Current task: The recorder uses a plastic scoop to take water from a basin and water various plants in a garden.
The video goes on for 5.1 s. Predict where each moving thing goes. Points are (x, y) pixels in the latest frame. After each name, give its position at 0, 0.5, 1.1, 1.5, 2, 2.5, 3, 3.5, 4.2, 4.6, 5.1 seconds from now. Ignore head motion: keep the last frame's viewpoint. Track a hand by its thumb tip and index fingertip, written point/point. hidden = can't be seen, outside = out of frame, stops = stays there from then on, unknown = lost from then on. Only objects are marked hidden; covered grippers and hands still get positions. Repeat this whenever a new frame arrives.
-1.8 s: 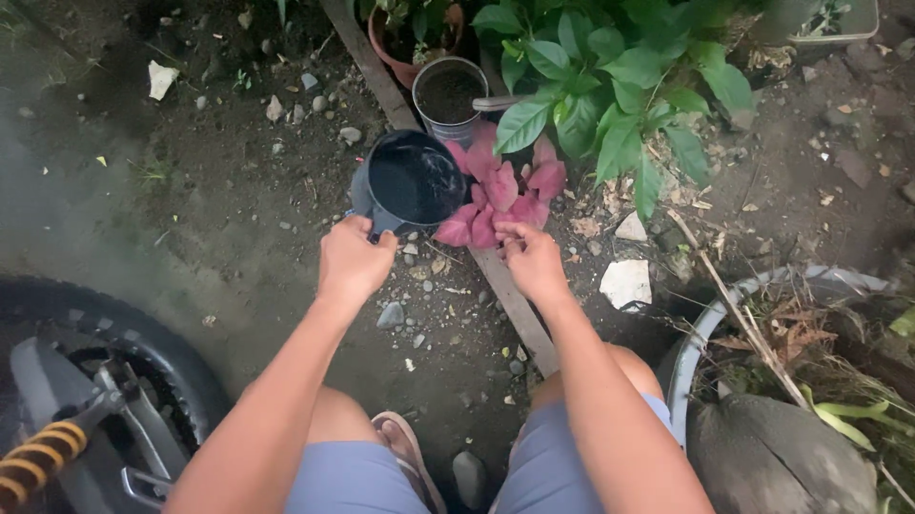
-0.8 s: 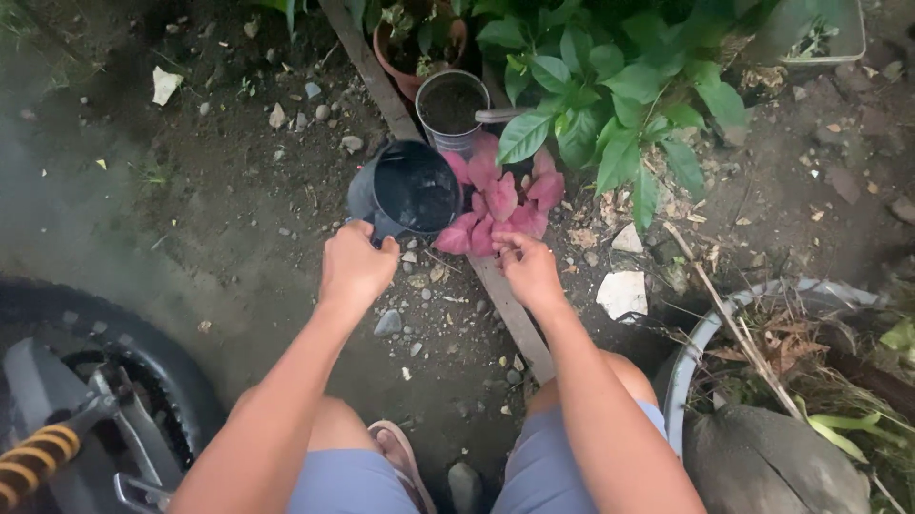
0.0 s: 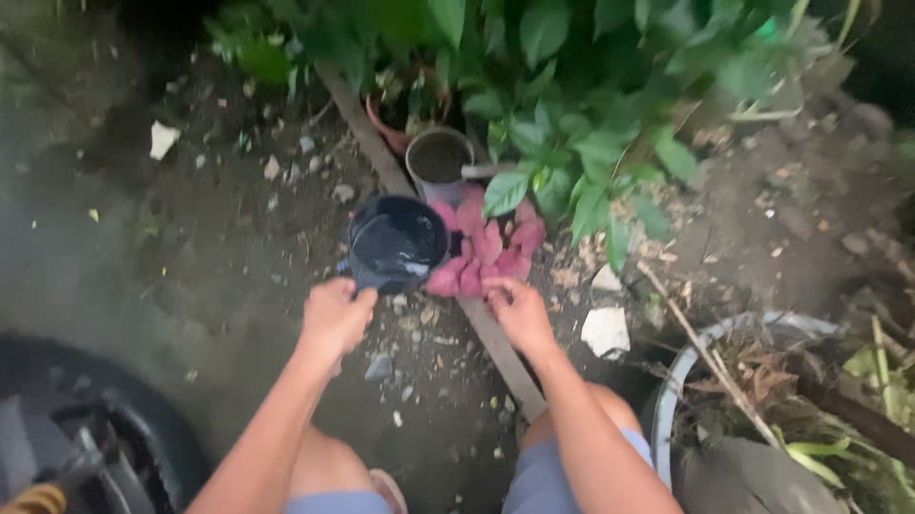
dark gray plastic water scoop: (396, 244) (408, 250) (428, 288) (467, 309) (528, 275) (679, 228) (780, 145) (600, 14) outside outside outside
left hand: (369, 295)/(366, 309) (374, 321)/(373, 323) (371, 418)/(370, 420) (401, 494)/(397, 483) (395, 509)/(410, 473) (602, 430)/(574, 399) (730, 336)/(671, 295) (551, 160)/(479, 112) outside outside outside
right hand: (492, 294)/(485, 285) (478, 310)/(469, 306) (544, 399)/(521, 383) (574, 471)/(541, 441) (507, 470)/(443, 464) (641, 399)/(607, 445) (762, 302)/(716, 354) (843, 194)/(748, 208) (878, 76)/(792, 79) (812, 123)/(735, 121) (849, 137)/(760, 137)

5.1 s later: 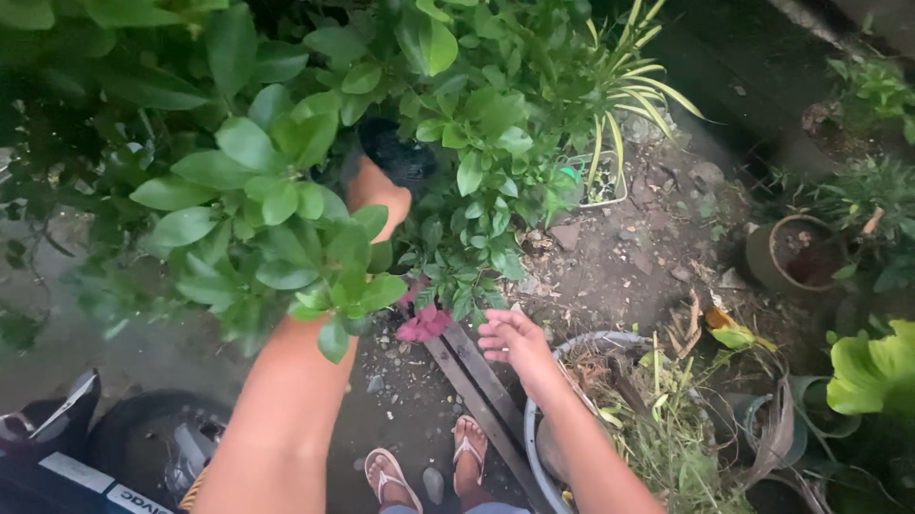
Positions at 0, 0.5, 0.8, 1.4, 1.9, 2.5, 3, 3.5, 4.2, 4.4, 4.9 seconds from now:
dark gray plastic water scoop: (396, 151) (410, 217) (401, 195) (427, 215) (524, 253) (577, 232) (594, 201) (610, 180) (710, 107) (743, 87) (744, 84)
left hand: (395, 196)/(372, 172) (390, 270)/(374, 263) (398, 231)/(386, 207) (402, 254)/(392, 237) (489, 297)/(482, 274) (540, 276)/(534, 252) (548, 242)/(545, 220) (569, 229)/(565, 208) (683, 158)/(675, 139) (729, 135)/(711, 122) (735, 134)/(720, 117)
right hand: (498, 324)/(489, 315) (492, 322)/(482, 313) (494, 326)/(484, 317) (494, 340)/(485, 331) (545, 343)/(533, 333) (611, 273)/(602, 267) (612, 239)/(608, 232) (635, 192)/(631, 180) (735, 103)/(726, 100) (785, 83)/(773, 77) (787, 75)/(775, 66)

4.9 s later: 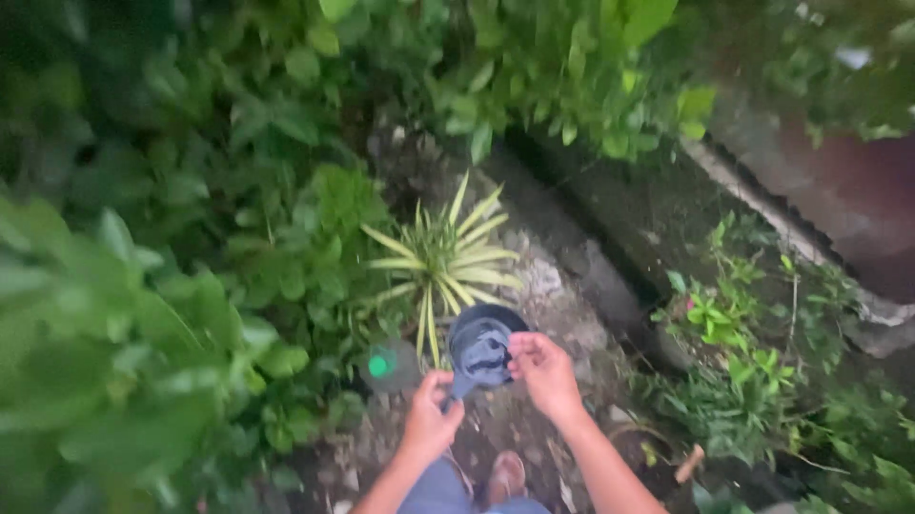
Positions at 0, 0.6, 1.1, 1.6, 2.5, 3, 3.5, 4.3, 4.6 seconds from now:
dark gray plastic water scoop: (485, 346) (445, 327) (423, 324) (407, 291) (380, 238) (376, 229) (354, 279) (365, 338) (355, 323)
left hand: (460, 404)/(453, 380) (433, 387)/(419, 365) (436, 380)/(415, 368) (418, 340)/(392, 329) (387, 271)/(363, 257) (394, 270)/(369, 249) (356, 315)/(330, 309) (378, 372)/(354, 368) (381, 342)/(361, 337)
right hand: (518, 350)/(510, 335) (490, 318)/(478, 310) (523, 288)/(511, 288) (473, 255)/(465, 257) (425, 214)/(407, 210) (426, 228)/(413, 224) (403, 236)/(385, 232) (458, 281)/(438, 278) (468, 290)/(449, 288)

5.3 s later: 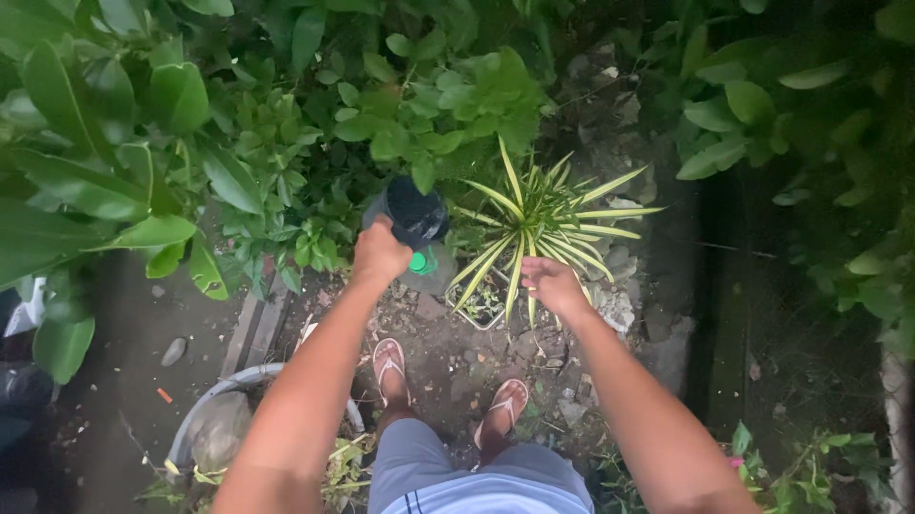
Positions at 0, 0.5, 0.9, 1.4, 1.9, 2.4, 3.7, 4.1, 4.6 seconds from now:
dark gray plastic water scoop: (409, 211) (407, 203) (407, 214) (398, 195) (397, 212) (409, 198) (498, 165) (500, 207) (525, 137)
left hand: (400, 247)/(388, 222) (413, 242)/(399, 216) (399, 245)/(389, 221) (402, 236)/(391, 207) (403, 246)/(389, 223) (414, 235)/(394, 212) (486, 210)/(481, 174) (469, 232)/(466, 208) (454, 143)/(476, 122)
right hand: (535, 278)/(523, 262) (537, 281)/(525, 266) (533, 284)/(523, 271) (532, 286)/(519, 271) (532, 296)/(521, 281) (550, 300)/(537, 283) (584, 340)/(572, 320) (570, 355)/(565, 332) (494, 258)/(505, 248)

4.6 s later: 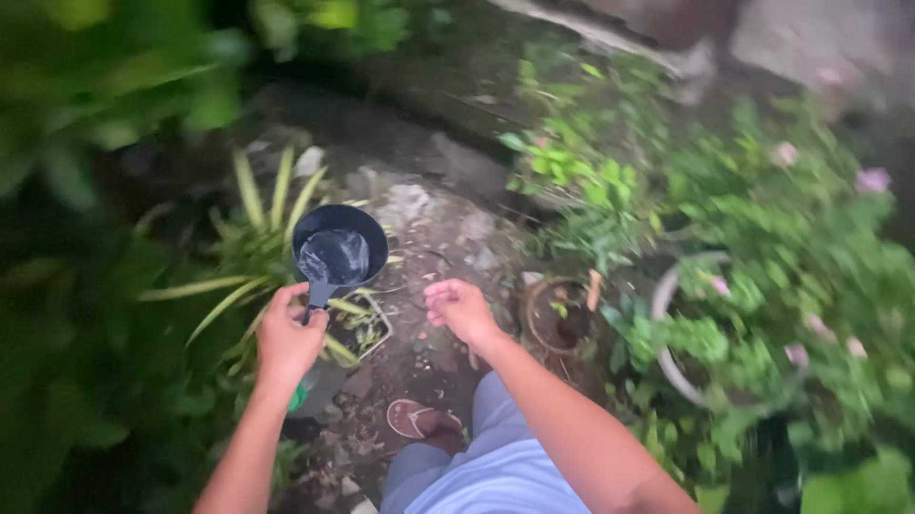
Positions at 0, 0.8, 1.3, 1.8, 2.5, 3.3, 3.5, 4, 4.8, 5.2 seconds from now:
dark gray plastic water scoop: (339, 248) outside outside outside outside outside outside outside outside outside
left hand: (321, 313)/(308, 287) outside outside outside outside outside outside outside outside outside
right hand: (434, 305)/(428, 293) outside outside outside outside outside outside outside outside outside

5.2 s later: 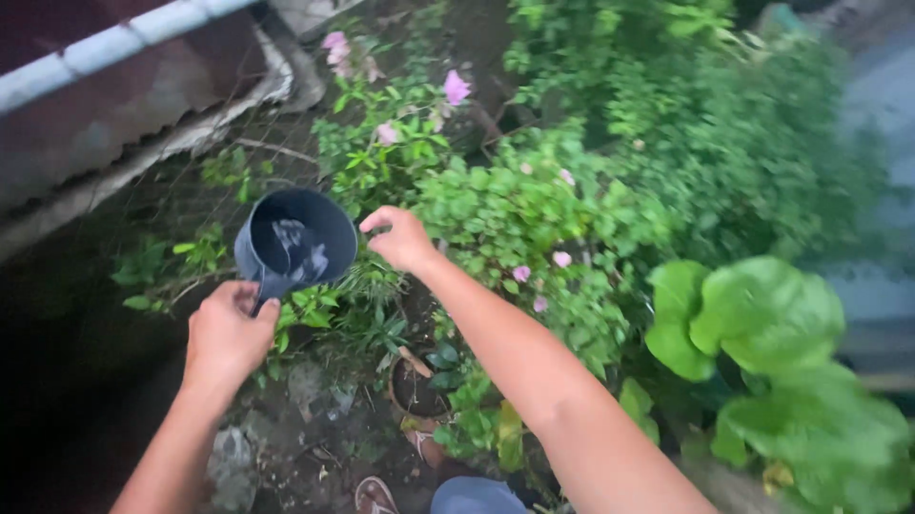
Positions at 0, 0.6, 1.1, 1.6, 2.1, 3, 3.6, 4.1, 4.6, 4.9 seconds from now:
dark gray plastic water scoop: (296, 243) (433, 350) (573, 401) (579, 388) (597, 165) outside outside outside outside (739, 5)
left hand: (275, 302)/(255, 290) (375, 426)/(361, 389) (489, 466)/(495, 440) (496, 454)/(513, 412) (540, 225)/(537, 195) outside outside outside outside (696, 50)/(687, 35)
right hand: (373, 240)/(371, 232) (503, 359)/(504, 342) (663, 424)/(657, 412) (666, 369)/(659, 358) (649, 179)/(640, 172) outside outside outside outside (738, 78)/(748, 71)

